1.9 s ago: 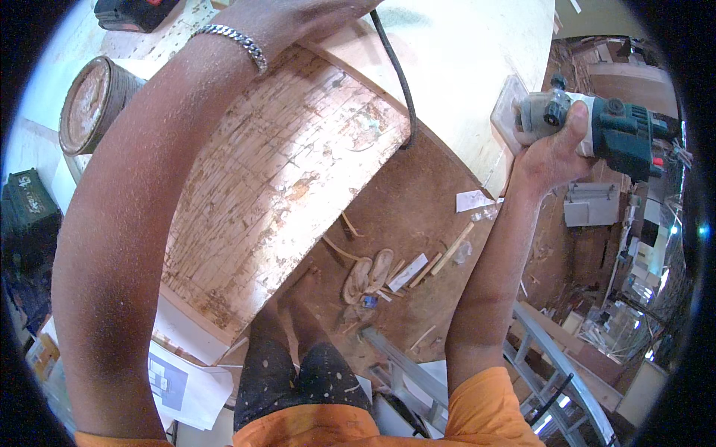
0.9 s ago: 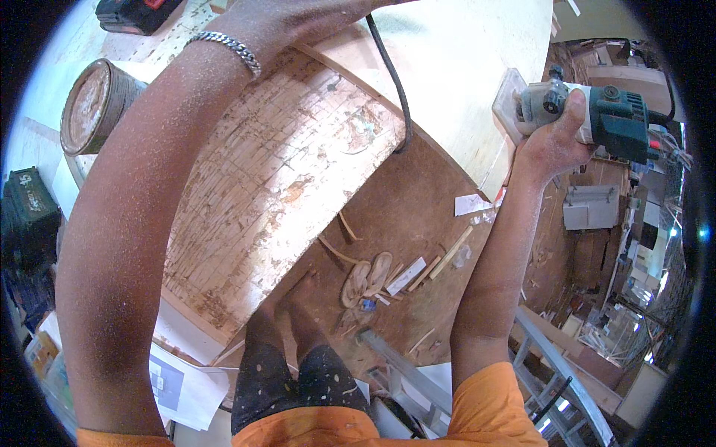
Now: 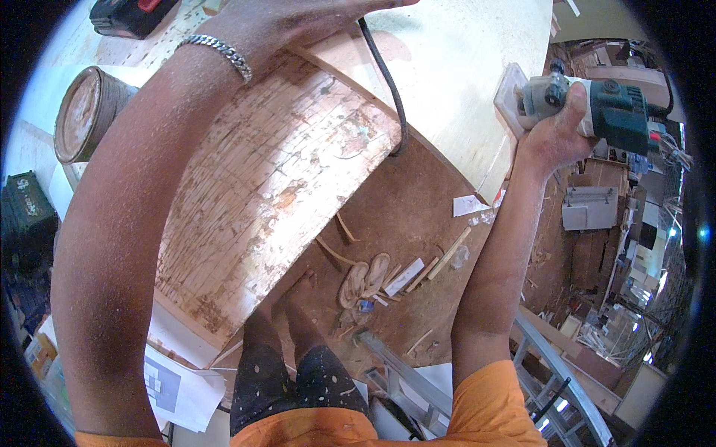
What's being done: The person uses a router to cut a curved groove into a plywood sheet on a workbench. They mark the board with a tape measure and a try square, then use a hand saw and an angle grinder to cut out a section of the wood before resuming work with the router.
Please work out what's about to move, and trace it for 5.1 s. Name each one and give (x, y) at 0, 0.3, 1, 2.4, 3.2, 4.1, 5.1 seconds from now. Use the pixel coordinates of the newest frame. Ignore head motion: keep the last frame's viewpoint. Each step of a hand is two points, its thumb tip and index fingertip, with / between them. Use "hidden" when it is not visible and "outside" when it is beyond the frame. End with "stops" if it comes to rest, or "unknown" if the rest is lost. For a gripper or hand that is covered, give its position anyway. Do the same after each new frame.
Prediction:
teal trim router with guide: (585, 108) (585, 106) (585, 99) (585, 92) (582, 89) (586, 80) (594, 246)
left hand: outside outside (417, 0)/outside outside (392, 8)/outside (388, 3)/outside outside
right hand: (575, 85)/(592, 93) (571, 80)/(591, 89) (577, 78)/(586, 85) (575, 69)/(583, 77) (570, 68)/(582, 77) (575, 58)/(581, 65) (579, 250)/(586, 231)

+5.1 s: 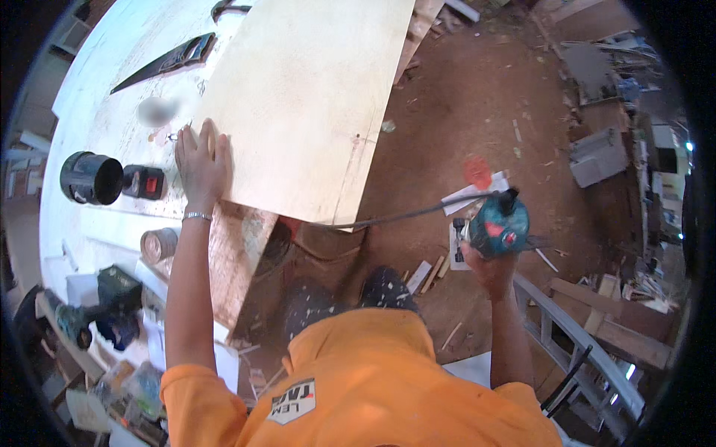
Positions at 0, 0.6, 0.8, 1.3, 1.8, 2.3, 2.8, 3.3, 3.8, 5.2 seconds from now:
teal trim router with guide: (496, 229) (529, 226) (535, 213) (553, 208) (524, 175) (527, 136) (521, 135) (522, 138) (520, 145) (526, 135)
small plywood offcut strip: hidden hidden hidden hidden (362, 170) (362, 170) (389, 201) (415, 233) hidden hidden
left hand: (226, 136)/(207, 119) (376, 244)/(373, 229) (379, 244)/(372, 238) (361, 208)/(336, 174) (366, 197)/(321, 168) (359, 195)/(320, 166) (348, 191)/(328, 165) (384, 190)/(333, 161) (352, 172)/(309, 141) (340, 167)/(311, 143)
right hand: (472, 238)/(484, 217) (505, 239)/(514, 220) (514, 221)/(524, 205) (534, 211)/(540, 196) (529, 159)/(516, 153) (533, 125)/(515, 125) (523, 126)/(508, 121) (511, 154)/(514, 132) (510, 156)/(512, 134) (520, 160)/(524, 117)

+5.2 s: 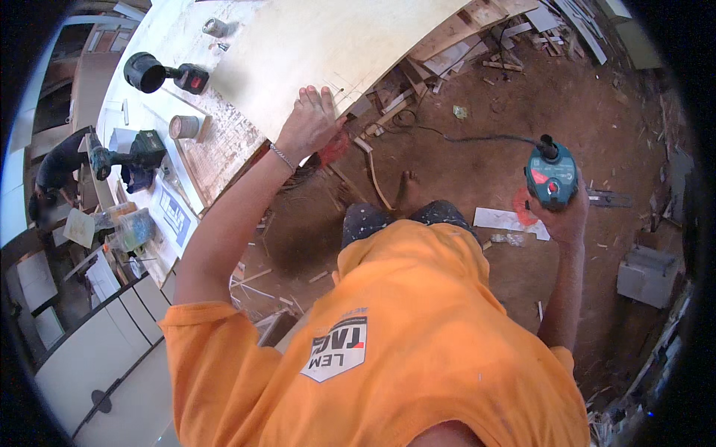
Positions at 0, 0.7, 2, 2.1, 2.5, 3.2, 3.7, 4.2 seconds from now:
teal trim router with guide: (552, 177) (566, 178) (543, 164) (540, 168) (530, 172) (530, 187) (543, 207) (549, 194)
left hand: (341, 117)/(321, 89) (336, 126)/(349, 129) (348, 126)/(332, 108) (345, 123)/(329, 102) (342, 121)/(329, 97) (322, 112)/(320, 92) (335, 128)/(311, 68) (340, 132)/(314, 76)
right hand: (529, 200)/(560, 156) (541, 192)/(559, 173) (512, 191)/(536, 151) (511, 193)/(535, 152) (504, 193)/(525, 161) (507, 214)/(535, 173) (516, 219)/(539, 198) (522, 211)/(543, 185)

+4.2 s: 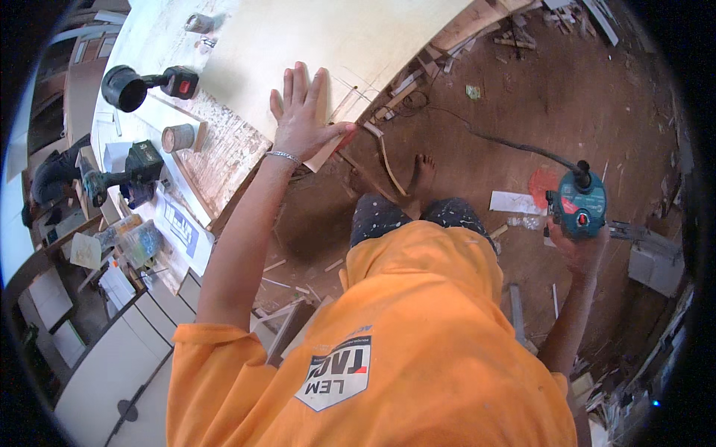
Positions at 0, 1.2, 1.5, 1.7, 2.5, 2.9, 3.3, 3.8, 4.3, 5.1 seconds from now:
teal trim router with guide: (580, 205) (418, 210) (388, 218) (361, 132) outside outside outside hidden hidden hidden
left hand: (355, 131)/(319, 68) (365, 258)/(346, 243) (338, 241)/(318, 193) (358, 194)/(353, 154) (270, 98)/(274, 99) (322, 124)/(307, 109) (382, 163)/(374, 138) (330, 48)/(337, 29) (346, 49)/(357, 23) (348, 73)/(366, 43)
right hand: (552, 221)/(574, 194) (446, 228)/(449, 175) (432, 207)/(406, 169) (387, 118)/(343, 102) outside outside outside (348, 147)/(359, 160) (330, 127)/(362, 145) (347, 118)/(352, 147)

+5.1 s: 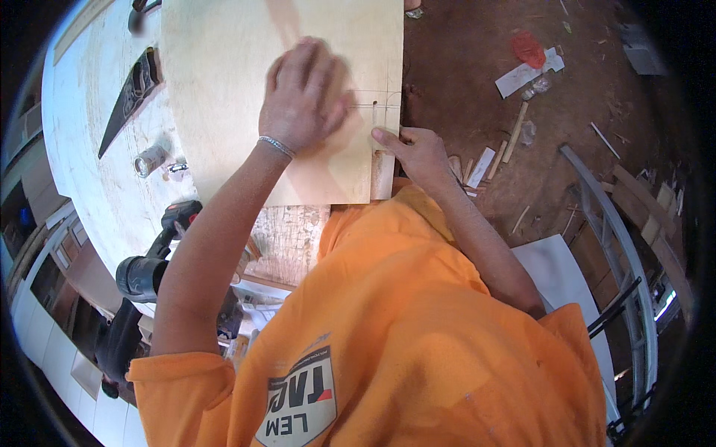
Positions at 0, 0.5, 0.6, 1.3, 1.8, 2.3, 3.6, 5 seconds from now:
small plywood offcut strip: (388, 125) (386, 125) (390, 127) (385, 124) (334, 134) hidden hidden hidden
left hand: (342, 94)/(335, 54) (358, 107)/(365, 65) (358, 105)/(365, 65) (352, 99)/(361, 62) (349, 102)/(356, 65) (344, 95)/(354, 60) (307, 78)/(312, 51) (309, 166)/(289, 203)
right hand: (374, 135)/(392, 152) (374, 142)/(385, 148) (374, 143)/(389, 150) (367, 123)/(393, 120) (336, 146)/(349, 137) (422, 142)/(432, 133) (448, 172)/(453, 168) (283, 33)/(257, 35)

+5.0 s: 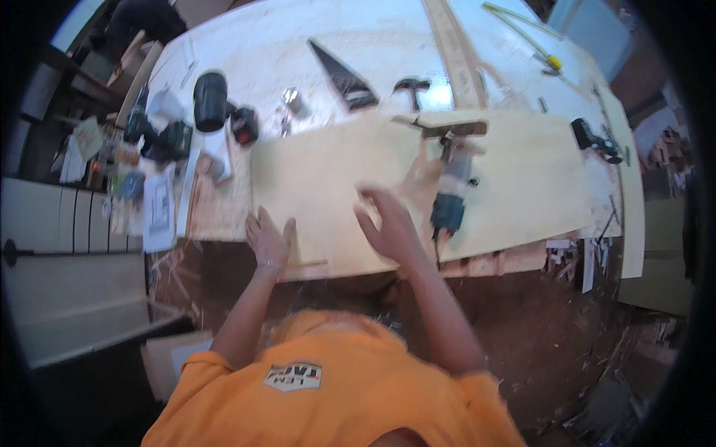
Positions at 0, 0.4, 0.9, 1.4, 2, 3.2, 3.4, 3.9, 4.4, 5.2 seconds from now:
dark hand saw: (345, 80) (353, 94) (362, 109) (360, 148) (349, 340) (346, 304) (344, 308) (361, 327) (367, 328) (360, 332)
left hand: (288, 223)/(260, 210) (287, 255)/(260, 238) (286, 268)/(265, 237) (283, 266)/(261, 238) (281, 254)/(280, 249) (303, 254)/(310, 243) (305, 258)/(302, 238) (291, 256)/(312, 249) (293, 255)/(307, 244) (293, 254)/(313, 246)
right hand: (373, 208)/(373, 191) (380, 105)/(382, 99) (372, 101)/(370, 87) (344, 135)/(354, 130) (356, 387)/(377, 370) (351, 360)/(372, 344) (349, 360)/(368, 345) (357, 390)/(376, 375) (363, 394)/(380, 380) (356, 401)/(375, 387)

